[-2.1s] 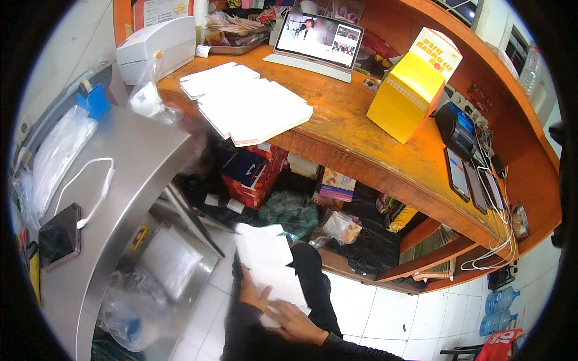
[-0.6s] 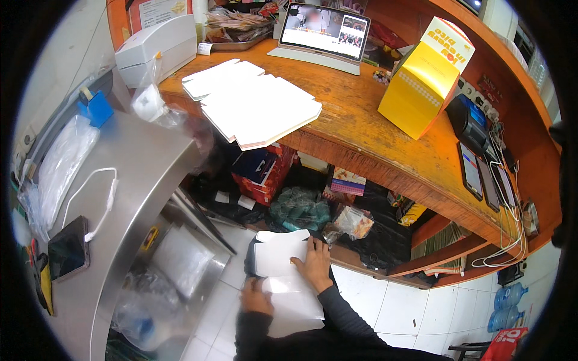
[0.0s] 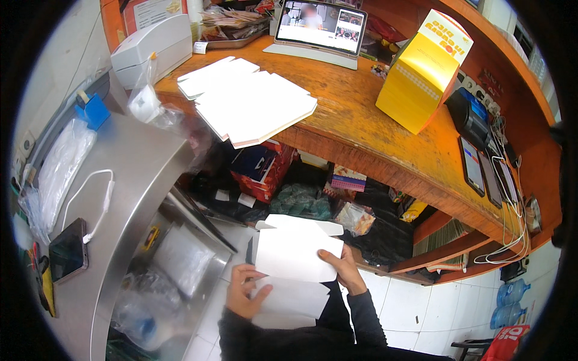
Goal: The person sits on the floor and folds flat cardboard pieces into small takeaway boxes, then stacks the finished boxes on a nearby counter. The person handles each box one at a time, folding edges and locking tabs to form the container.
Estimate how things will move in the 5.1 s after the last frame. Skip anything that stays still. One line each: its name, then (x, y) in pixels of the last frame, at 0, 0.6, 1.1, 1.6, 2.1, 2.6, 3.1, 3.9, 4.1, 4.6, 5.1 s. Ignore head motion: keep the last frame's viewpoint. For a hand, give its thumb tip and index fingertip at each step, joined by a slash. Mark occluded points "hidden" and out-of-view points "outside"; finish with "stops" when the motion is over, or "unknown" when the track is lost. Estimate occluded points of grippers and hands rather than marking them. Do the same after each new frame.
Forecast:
printed cardboard takeaway box: (294, 269) (294, 277) (293, 287) (299, 280) (306, 284) (303, 274) (299, 260) (302, 271) (300, 282) (296, 260) (293, 257)
left hand: (269, 286)/(257, 272) (287, 279)/(272, 262) (285, 297)/(293, 277) (295, 297)/(285, 297) (286, 291)/(278, 296) (275, 284)/(266, 289) (296, 295)/(281, 299) (280, 288)/(269, 292) (266, 283)/(258, 286) (278, 283)/(270, 281) (282, 283)/(273, 287)
right hand: (318, 252)/(318, 244) (308, 274)/(320, 255) (309, 294)/(312, 272) (298, 286)/(311, 275) (284, 298)/(296, 283) (274, 292)/(277, 278) (294, 279)/(301, 262) (276, 293)/(282, 281) (273, 296)/(276, 284) (279, 286)/(280, 277) (277, 286)/(281, 275)

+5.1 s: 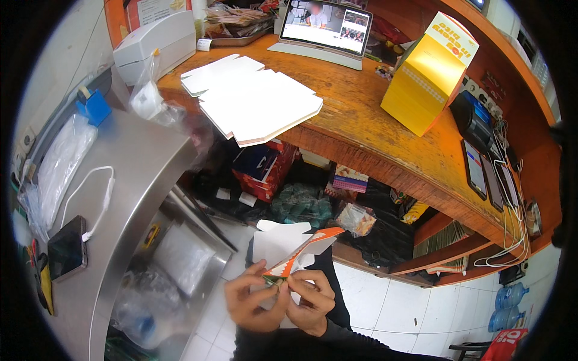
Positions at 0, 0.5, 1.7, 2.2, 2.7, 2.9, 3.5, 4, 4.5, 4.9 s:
printed cardboard takeaway box: (296, 258) (299, 266) (304, 275) (304, 276) (311, 273) (310, 273) (312, 268) (310, 269) (314, 274) (314, 275)
left hand: (284, 284)/(276, 288) (274, 281)/(268, 283) (274, 281)/(268, 272) (273, 280)/(268, 272) (285, 286)/(282, 278) (284, 282)/(281, 277) (290, 284)/(286, 274) (284, 283)/(277, 275) (286, 287)/(285, 279) (288, 289)/(287, 282)
right hand: (279, 287)/(284, 276) (278, 286)/(282, 273) (277, 286)/(281, 275) (278, 286)/(282, 276) (292, 287)/(293, 274) (294, 285)/(292, 272) (295, 279)/(297, 268) (291, 282)/(292, 270) (294, 285)/(295, 273) (295, 288)/(298, 275)

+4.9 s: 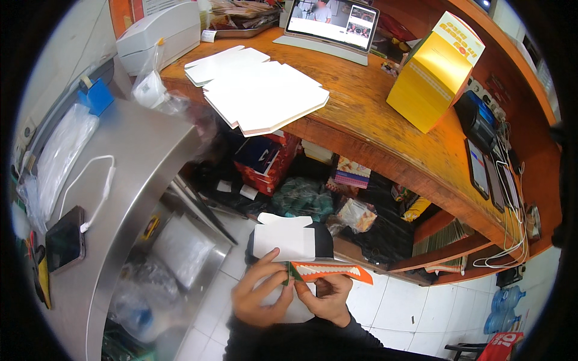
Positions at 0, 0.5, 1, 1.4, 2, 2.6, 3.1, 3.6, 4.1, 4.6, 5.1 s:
printed cardboard takeaway box: (316, 270) (321, 251) (314, 262) (311, 262) (315, 262) (311, 257) (311, 254) (318, 251) (312, 258) (311, 260) (318, 257)
left hand: (289, 283)/(289, 276) (303, 288)/(301, 281) (289, 279)/(287, 272) (285, 276)/(282, 271) (278, 273)/(277, 264) (281, 272)/(276, 265) (281, 272)/(276, 267) (289, 277)/(289, 269) (287, 278)/(281, 274) (282, 280)/(277, 272) (292, 283)/(291, 273)
right hand: (297, 282)/(300, 269) (308, 272)/(314, 261) (294, 277)/(297, 266) (291, 276)/(292, 267) (292, 273)/(292, 263) (291, 272)/(288, 262) (290, 270)/(290, 263) (296, 268)/(300, 262) (295, 273)/(292, 264) (289, 277)/(288, 266) (297, 272)/(299, 262)

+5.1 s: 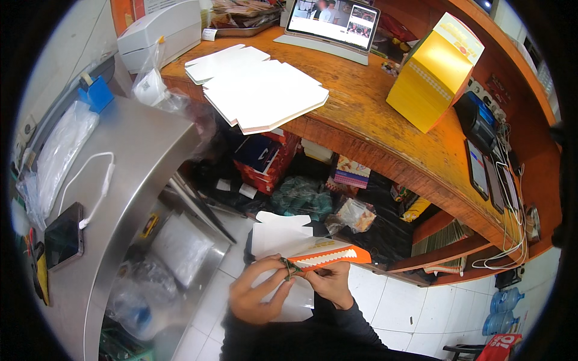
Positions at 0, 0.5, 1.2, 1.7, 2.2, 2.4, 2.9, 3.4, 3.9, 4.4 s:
printed cardboard takeaway box: (316, 255) (317, 257) (306, 262) (297, 263) (298, 251) (312, 252) (283, 260) (287, 272) (273, 273) (273, 273)
left hand: (290, 282)/(289, 272) (288, 278)/(285, 268) (290, 280)/(281, 271) (279, 279)/(274, 274) (305, 287)/(294, 262) (287, 278)/(276, 261) (257, 271)/(245, 269) (260, 271)/(244, 265) (274, 282)/(266, 274) (290, 289)/(279, 281)
right hand: (295, 271)/(297, 261) (291, 274)/(294, 262) (293, 275)/(294, 264) (285, 277)/(284, 267) (290, 273)/(291, 257) (284, 288)/(282, 271) (302, 281)/(313, 260) (315, 276)/(304, 270) (309, 301)/(304, 288) (299, 301)/(303, 289)

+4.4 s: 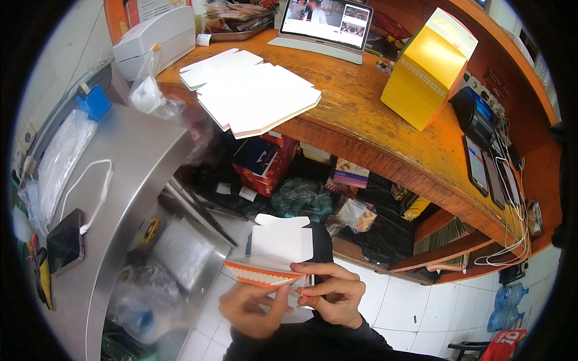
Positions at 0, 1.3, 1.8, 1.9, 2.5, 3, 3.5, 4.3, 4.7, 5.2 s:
printed cardboard takeaway box: (269, 275) (298, 243) (301, 256) (299, 257) (319, 245) (346, 280) (355, 267) (260, 266) (242, 262) (249, 282)
left hand: (287, 291)/(275, 283) (293, 294)/(275, 270) (278, 293)/(277, 283) (274, 292)/(277, 283) (296, 281)/(290, 266) (291, 281)/(286, 275) (293, 283)/(293, 274) (266, 274)/(252, 257) (284, 278)/(266, 255) (296, 282)/(271, 253)
right hand: (295, 302)/(298, 291) (314, 281)/(320, 242) (328, 269)/(332, 242) (331, 263)/(349, 235) (316, 270)/(319, 257) (303, 284)/(304, 261) (308, 277)/(316, 248) (322, 262)/(318, 248) (310, 274)/(301, 258) (304, 284)/(306, 275)

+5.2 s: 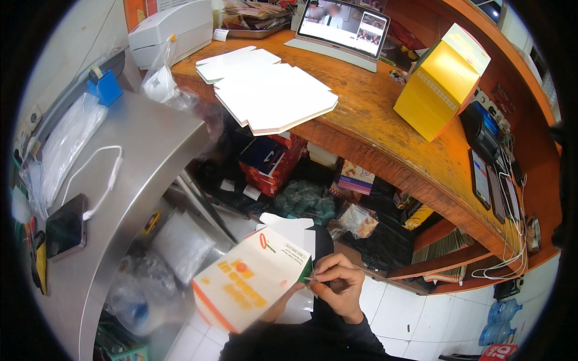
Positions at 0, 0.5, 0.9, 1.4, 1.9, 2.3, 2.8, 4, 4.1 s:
printed cardboard takeaway box: (253, 280) (246, 267) (287, 266) (297, 293) (307, 285) (316, 282) (324, 280) (287, 282) (288, 282)
left hand: (298, 283)/(277, 252) (274, 270)/(268, 256) (303, 295)/(310, 283) (291, 280)/(300, 268) (308, 286)/(304, 280) (293, 281)/(289, 273) (289, 279)/(282, 279) (291, 278)/(287, 269) (293, 284)/(289, 272)
right hand: (308, 285)/(311, 276) (294, 289)/(283, 262) (332, 260)/(327, 249) (311, 274)/(311, 262) (327, 268)/(333, 257) (300, 286)/(303, 271) (298, 289)/(300, 272) (304, 283)/(303, 273) (304, 284)/(305, 274)

